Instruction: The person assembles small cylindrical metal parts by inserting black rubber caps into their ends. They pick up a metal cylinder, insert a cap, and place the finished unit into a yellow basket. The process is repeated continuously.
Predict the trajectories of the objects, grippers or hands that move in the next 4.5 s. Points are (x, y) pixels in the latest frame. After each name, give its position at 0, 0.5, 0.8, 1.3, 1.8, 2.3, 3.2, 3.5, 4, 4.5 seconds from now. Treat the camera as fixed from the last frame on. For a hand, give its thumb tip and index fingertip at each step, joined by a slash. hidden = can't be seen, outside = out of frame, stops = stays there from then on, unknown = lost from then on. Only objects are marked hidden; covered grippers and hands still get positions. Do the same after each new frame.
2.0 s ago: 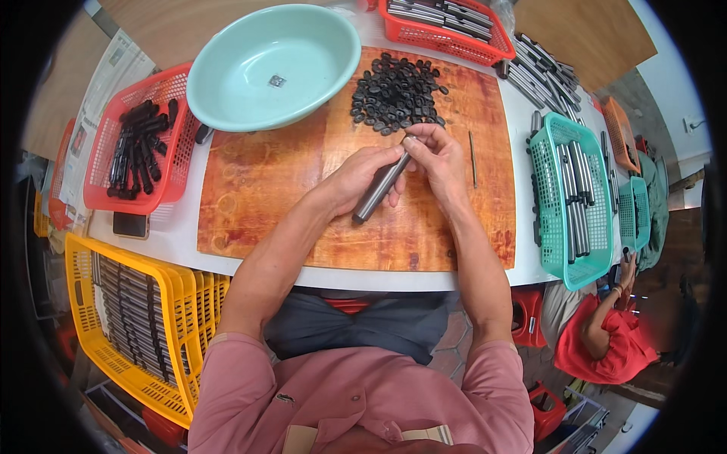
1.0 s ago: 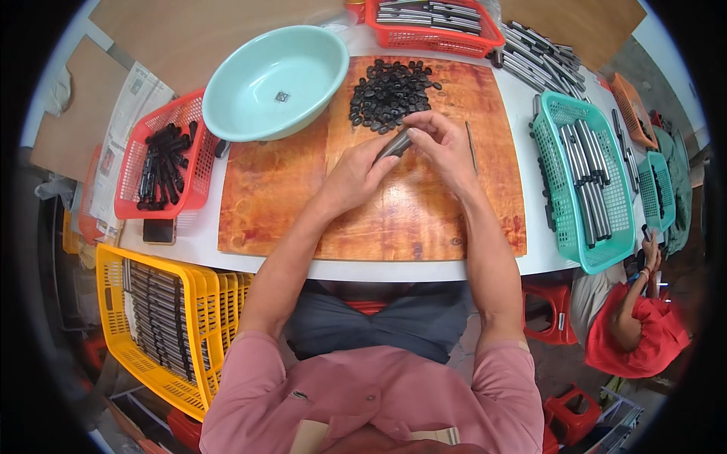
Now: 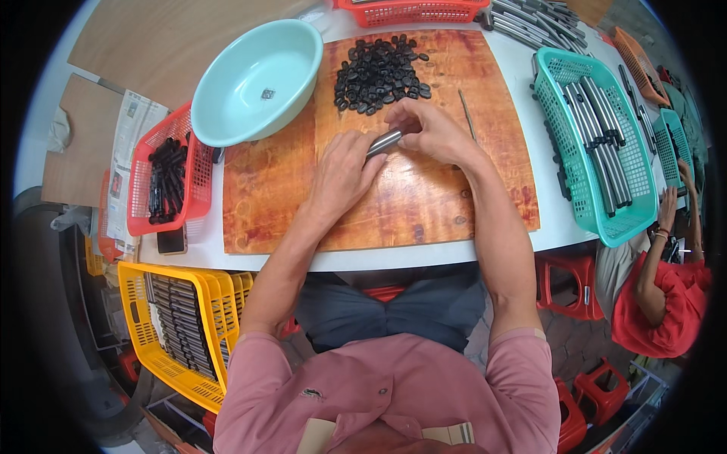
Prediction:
metal cylinder with black fitting: (374, 148) (380, 158) (381, 159) (377, 164) (385, 169) (307, 170) (144, 292) (146, 281) (150, 280) hidden
left hand: (379, 157)/(377, 136) (382, 168)/(376, 152) (383, 169)/(378, 152) (383, 169)/(377, 153) (388, 178)/(382, 160) (313, 146)/(322, 150) (147, 293)/(142, 290) (148, 285)/(144, 283) (148, 282)/(147, 286) (158, 269)/(152, 272)
right hand: (404, 141)/(391, 123) (397, 139)/(392, 131) (375, 115)/(386, 119) (370, 113)/(384, 117) (378, 115)/(389, 120) (401, 81)/(404, 98) (421, 88)/(427, 102) (436, 90)/(442, 105) (446, 89)/(451, 102) (425, 100)/(432, 112)

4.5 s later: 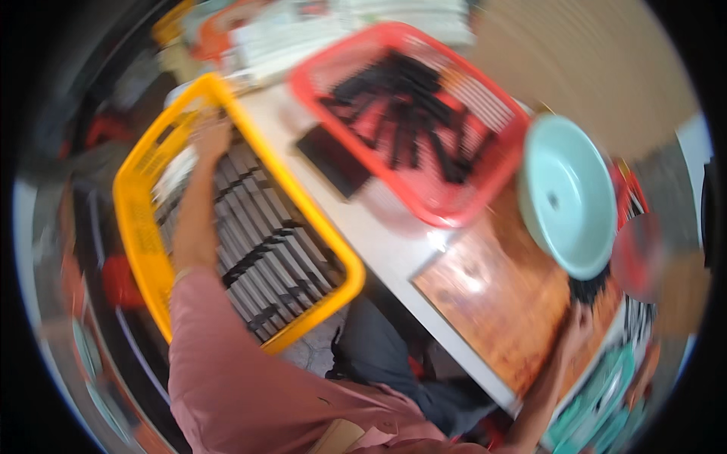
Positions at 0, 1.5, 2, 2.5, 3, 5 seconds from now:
bunch of metal cylinders: hidden (588, 428) (580, 401) (579, 399) (588, 399) (589, 402)
left hand: (229, 121)/(217, 114) (560, 302)/(573, 304) (558, 299)/(567, 298) (556, 302)/(563, 302) stops
right hand: (578, 306)/(572, 313) (601, 377)/(618, 368) (566, 408)/(587, 404) (568, 407)/(588, 398) (572, 409)/(595, 399) (580, 409)/(589, 408)

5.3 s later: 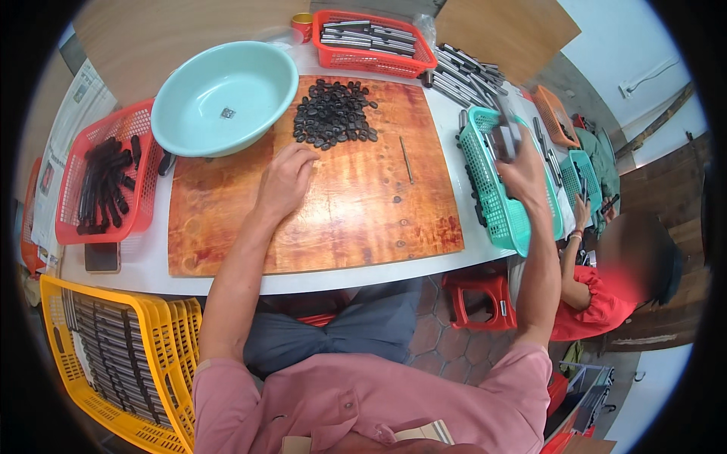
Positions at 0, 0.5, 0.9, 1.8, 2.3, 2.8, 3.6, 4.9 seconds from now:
bunch of metal cylinders: (507, 138) (438, 137) (437, 142) (443, 145) stops
metal cylinder with black fitting: hidden hidden hidden (435, 165) (359, 149) (332, 146) (320, 154) (327, 165)
small black rubber cap: hidden hidden hidden hidden hidden hidden (375, 145) (346, 163)
left hand: (309, 162)/(314, 159) (309, 160)/(314, 157) (309, 161)/(313, 156) (309, 160)/(314, 157) (329, 148)/(331, 137) (325, 134)/(334, 130) (312, 138)/(324, 135) (322, 146)/(332, 143)
right hand: (501, 162)/(512, 129) (451, 150)/(446, 131) (439, 163)/(445, 128) (443, 175)/(448, 163) (357, 159)/(366, 156) (323, 156)/(340, 148) (374, 148)/(378, 140) (357, 168)/(364, 160)

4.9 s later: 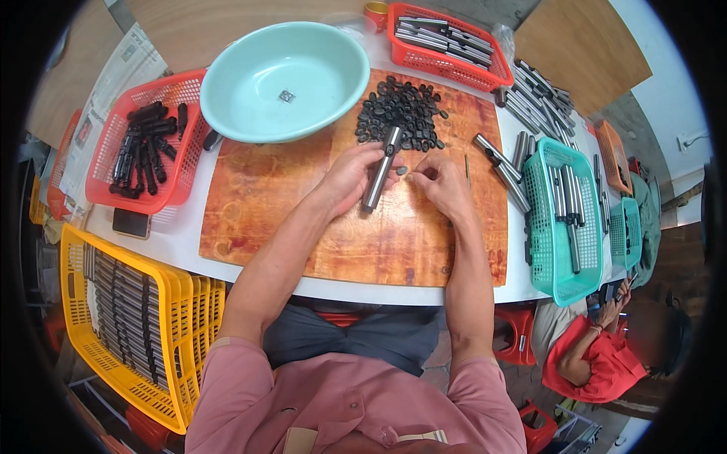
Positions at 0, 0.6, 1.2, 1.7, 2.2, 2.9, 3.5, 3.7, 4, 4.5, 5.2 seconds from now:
metal cylinder with black fitting: (382, 170) (371, 172) (378, 167) (385, 174) (385, 177) (383, 191) (383, 194) (382, 193) (379, 191) (388, 184) (380, 172)
small black rubber cap: (401, 170) (393, 169) (395, 168) (395, 156) hidden hidden hidden hidden hidden hidden hidden
left hand: (379, 150)/(390, 148) (376, 154)/(387, 154) (375, 147)/(389, 144) (383, 154)/(398, 142) (389, 152)/(400, 148) (394, 158)/(404, 174) (395, 158)/(409, 177) (397, 156)/(411, 177) (398, 156)/(410, 177) (401, 162)/(409, 174) (384, 182)/(393, 161)
right hand: (412, 178)/(421, 171) (393, 179)/(401, 163) (400, 173)/(403, 162) (400, 166)/(403, 151) (397, 167)/(402, 154) (408, 156)/(410, 146) (408, 157)/(411, 143) (409, 157)/(411, 144) (410, 156)/(412, 143) (419, 154)/(424, 133) (405, 162)/(401, 147)

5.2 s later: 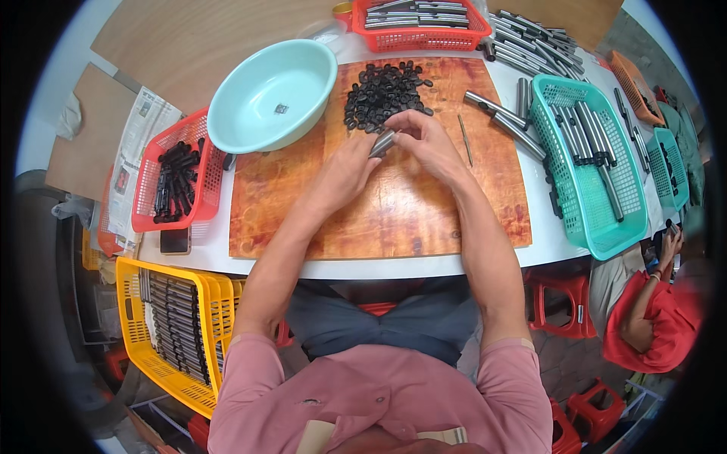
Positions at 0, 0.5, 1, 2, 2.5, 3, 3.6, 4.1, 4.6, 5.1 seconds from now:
metal cylinder with black fitting: (374, 152) (379, 162) (379, 164) (384, 167) (388, 173) (375, 172) (368, 152) (351, 155) stops
left hand: (378, 160)/(382, 138) (380, 172)/(383, 149) (383, 174)/(385, 154) (387, 175)/(386, 159) (390, 180)/(388, 165) (386, 176)/(382, 161) (377, 151)/(374, 138) (340, 128)/(362, 133) (344, 132)/(364, 138) (354, 134)/(370, 137)
right hand: (396, 137)/(389, 125) (405, 157)/(394, 139) (409, 162)/(397, 144) (381, 123)/(391, 130) (386, 127)/(395, 133) (383, 124)/(392, 130) (405, 103)/(401, 119) (386, 116)/(394, 129) (380, 124)/(390, 131) (375, 125)/(380, 125)

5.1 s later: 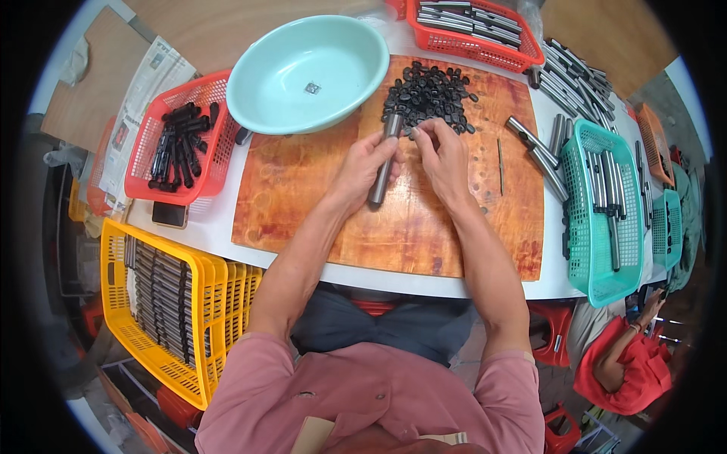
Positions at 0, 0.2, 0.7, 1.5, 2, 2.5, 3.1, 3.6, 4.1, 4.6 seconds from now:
metal cylinder with black fitting: (385, 161) (393, 160) (391, 154) (391, 159) (395, 163) (385, 168) (390, 181) (396, 171) (403, 163) (410, 175)
small black rubber cap: (412, 134) (399, 138) (421, 137) (421, 149) (404, 143) hidden hidden hidden hidden hidden
left hand: (392, 136)/(406, 141) (391, 139)/(406, 131) (391, 137)/(397, 127) (385, 138)/(400, 133) (393, 141)/(407, 129) (391, 140)/(406, 142) (401, 148)/(416, 164) (407, 150)/(415, 162) (413, 169)/(417, 146) (414, 186)/(420, 163)
right hand: (416, 131)/(420, 132) (402, 144)/(407, 132) (420, 137)/(422, 129) (423, 154)/(429, 141) (407, 150)/(410, 138) (404, 149)/(408, 129) (411, 136)/(412, 129) (422, 133)/(423, 116) (429, 146)/(423, 135) (436, 173)/(426, 153)

